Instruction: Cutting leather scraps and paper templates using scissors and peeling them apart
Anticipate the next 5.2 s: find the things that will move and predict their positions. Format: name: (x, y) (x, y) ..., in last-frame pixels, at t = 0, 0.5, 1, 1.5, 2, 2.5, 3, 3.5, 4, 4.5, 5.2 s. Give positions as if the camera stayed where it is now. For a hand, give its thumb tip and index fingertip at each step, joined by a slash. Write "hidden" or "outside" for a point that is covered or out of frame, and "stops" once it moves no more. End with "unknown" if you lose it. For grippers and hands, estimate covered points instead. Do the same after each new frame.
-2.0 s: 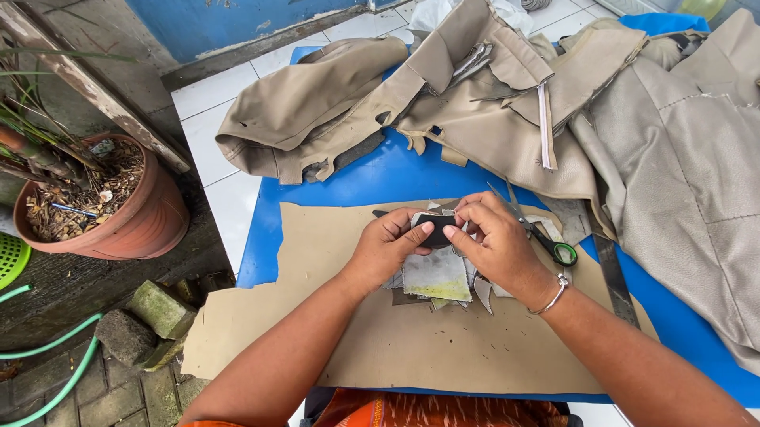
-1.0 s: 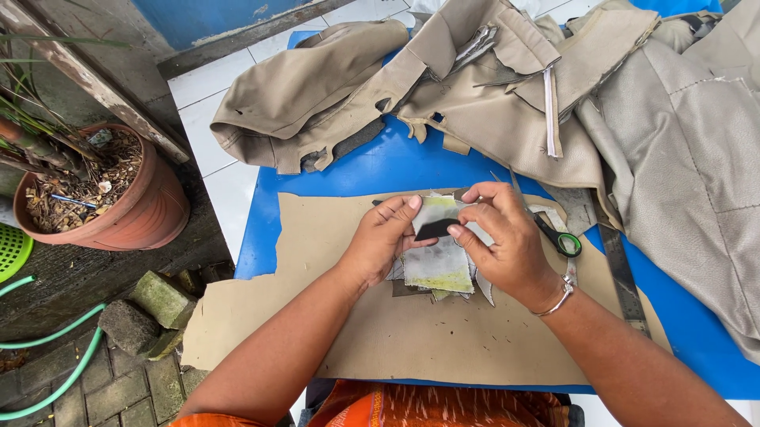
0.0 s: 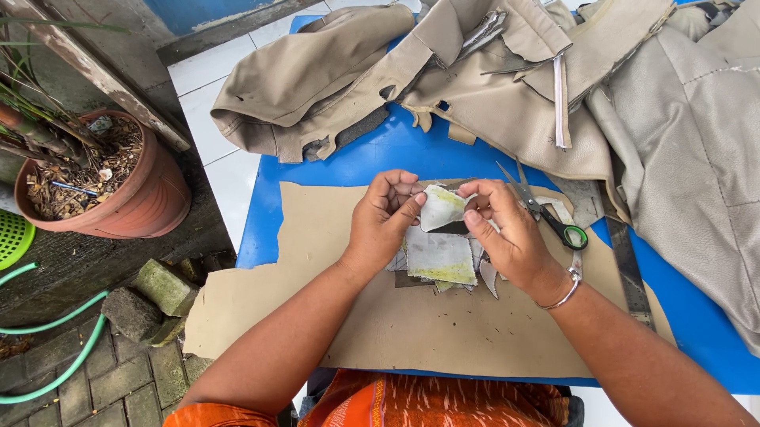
left hand: (422, 198)/(414, 181) (418, 198)/(412, 182) (422, 204)/(428, 186) (440, 237)/(443, 209) (439, 237)/(441, 209) (429, 214)/(434, 207) (431, 209)/(427, 190) (426, 209)/(444, 195) (447, 220)/(442, 196) (445, 223)/(441, 202) (448, 223)/(446, 211)
right hand: (471, 213)/(463, 192) (472, 211)/(470, 204) (482, 239)/(497, 219) (499, 261)/(506, 252) (493, 202)/(500, 186) (510, 207)/(509, 198) (479, 226)/(476, 170) (463, 220)/(467, 218) (459, 224)/(469, 216) (466, 218)/(477, 218) (462, 223)/(463, 211)

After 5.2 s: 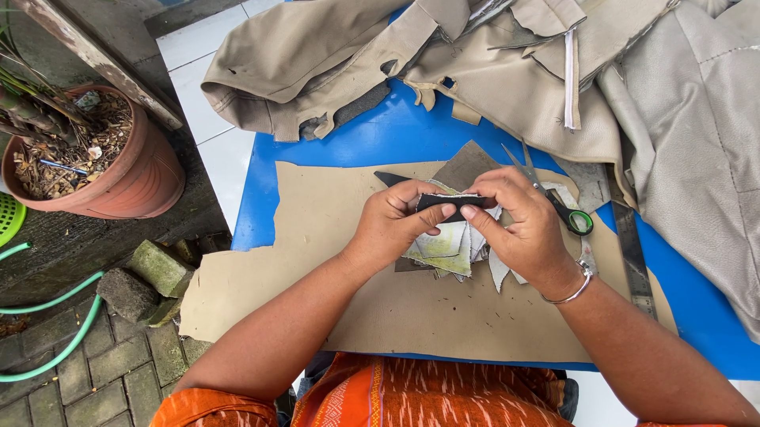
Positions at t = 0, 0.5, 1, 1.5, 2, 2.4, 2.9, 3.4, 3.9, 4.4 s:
black leather scrap with white backing: (451, 205) (456, 199) (431, 203) (433, 193) (422, 191) (405, 175) (406, 180) stops
scissors with black and green handles: (543, 193) (543, 193) (543, 193) (530, 200) (549, 178) (463, 191) (439, 214) (432, 212) stops
left hand: (451, 206)/(449, 193) (436, 194)/(450, 192) (422, 181)/(416, 171) (437, 204)/(420, 164) (422, 187)/(423, 175) (421, 179)/(404, 149) (427, 186)/(405, 157) (427, 184)/(407, 160) (431, 189)/(411, 165) (429, 188)/(411, 165)
right hand: (466, 206)/(467, 193) (483, 190)/(496, 192) (550, 223)/(576, 201) (567, 236)/(577, 221) (585, 227)/(554, 202) (494, 222)/(473, 199) (455, 261)/(454, 238) (457, 257)/(452, 247) (453, 256)/(450, 252) (450, 258)/(449, 252)

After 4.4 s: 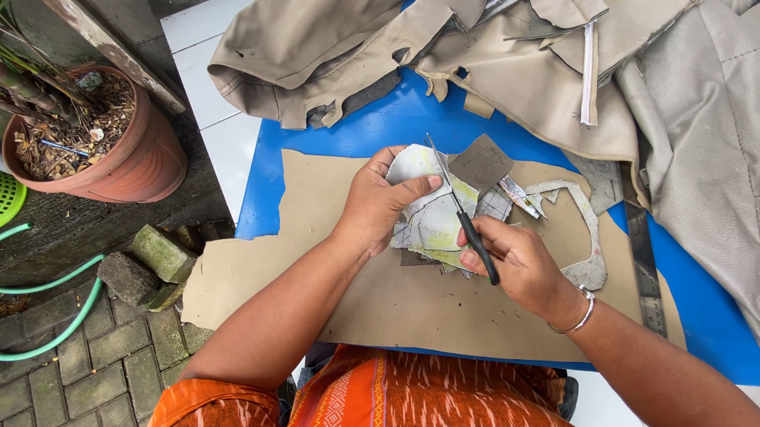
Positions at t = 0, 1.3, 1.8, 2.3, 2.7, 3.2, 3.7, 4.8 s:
black leather scrap with white backing: (418, 176) (402, 183) (415, 205) (413, 213) (416, 217) (404, 222) (413, 219) (414, 221)
scissors with black and green handles: (460, 209) (460, 224) (468, 253) (461, 256) (461, 254) (448, 256) (459, 253) (456, 253)
left hand: (442, 182)/(423, 157) (441, 201)/(432, 197) (450, 225)/(436, 216) (448, 230)/(429, 231) (450, 234)/(429, 237) (435, 223)/(425, 219) (446, 229)/(434, 226) (448, 233)/(432, 231)
right hand: (459, 254)/(458, 248) (455, 280)/(456, 260) (463, 310)/(453, 291) (456, 309)/(439, 289) (453, 308)/(442, 291) (437, 316)/(437, 294) (451, 306)/(439, 287) (447, 304)/(442, 287)

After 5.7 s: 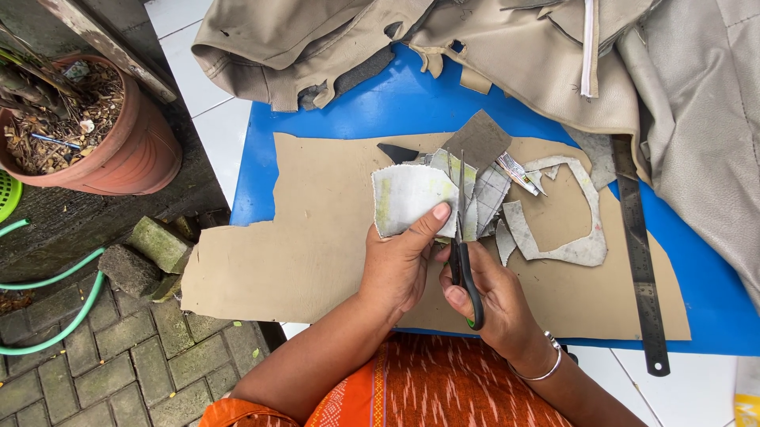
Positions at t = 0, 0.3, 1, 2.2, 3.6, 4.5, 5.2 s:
black leather scrap with white backing: (414, 199) (417, 202) (424, 207) (442, 204) (438, 205) (441, 217) (450, 217)
scissors with black and green handles: (460, 234) (460, 234) (468, 235) (480, 242) (475, 250) (474, 252) (484, 253)
left hand: (443, 210)/(431, 195) (448, 208)/(431, 216) (455, 215)/(438, 223) (470, 228)/(457, 220) (458, 235)/(446, 223) (461, 247)/(445, 239) (462, 225)/(451, 241)
right hand: (448, 286)/(440, 266) (456, 290)/(437, 271) (464, 292)/(442, 272) (456, 303)/(452, 264) (486, 312)/(476, 293) (479, 312)/(471, 290) (488, 309)/(477, 286)

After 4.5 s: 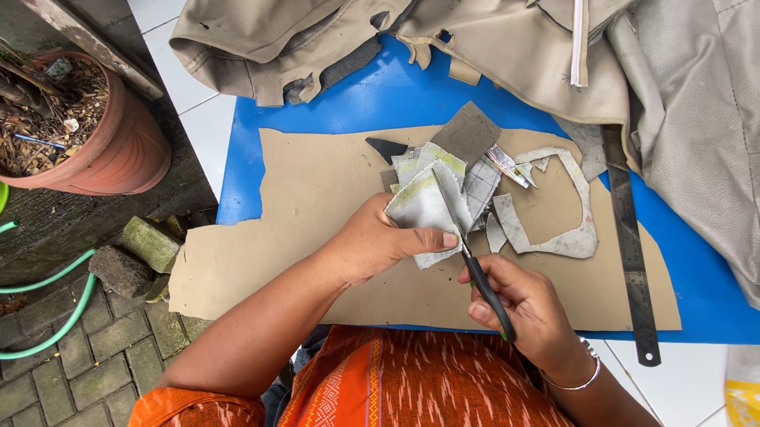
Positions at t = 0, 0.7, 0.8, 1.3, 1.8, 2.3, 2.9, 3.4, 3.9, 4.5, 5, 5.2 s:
black leather scrap with white backing: (430, 210) (439, 210) (438, 212) (434, 211) (435, 213) (435, 196) (444, 190) (419, 173) (376, 141) (406, 175) (432, 206) (429, 206)
scissors with black and green handles: (464, 246) (474, 246) (469, 247) (464, 244) (464, 243) (467, 238) (499, 233) (470, 245) (491, 242) (460, 251) (462, 222) (457, 224)
left hand: (451, 240)/(435, 233) (451, 218)/(440, 234) (451, 221)/(433, 236) (446, 220)/(446, 216) (450, 224)/(450, 220) (446, 200)/(413, 222) (433, 197)/(411, 148) (397, 164)/(408, 152) (370, 147)/(358, 114) (409, 184)/(407, 156) (447, 217)/(444, 191) (435, 216)/(436, 190)
right hand: (470, 305)/(463, 284) (479, 302)/(468, 280) (474, 308)/(465, 282) (468, 302)/(460, 283) (468, 294)/(451, 278) (465, 293)/(462, 273) (474, 295)/(469, 236) (480, 301)/(469, 249) (507, 300)/(480, 277) (489, 298)/(458, 293) (462, 266)/(447, 260) (460, 270)/(448, 268)

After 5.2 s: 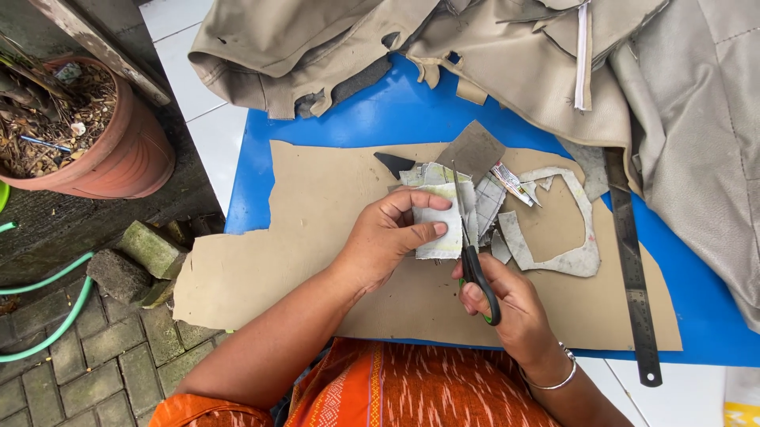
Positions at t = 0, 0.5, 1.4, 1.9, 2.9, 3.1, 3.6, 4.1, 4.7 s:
left hand: (444, 230)/(446, 205) (441, 230)/(448, 201) (447, 240)/(456, 214) (443, 230)/(453, 211) (445, 233)/(453, 214) (445, 233)/(453, 214) (448, 236)/(458, 218) (446, 233)/(457, 212) (446, 233)/(461, 208)
right hand: (468, 284)/(456, 282) (465, 283)/(451, 279) (469, 285)/(448, 272) (466, 285)/(443, 262) (463, 286)/(455, 287) (464, 287)/(450, 277) (467, 282)/(450, 265) (476, 278)/(452, 262) (468, 281)/(457, 277)

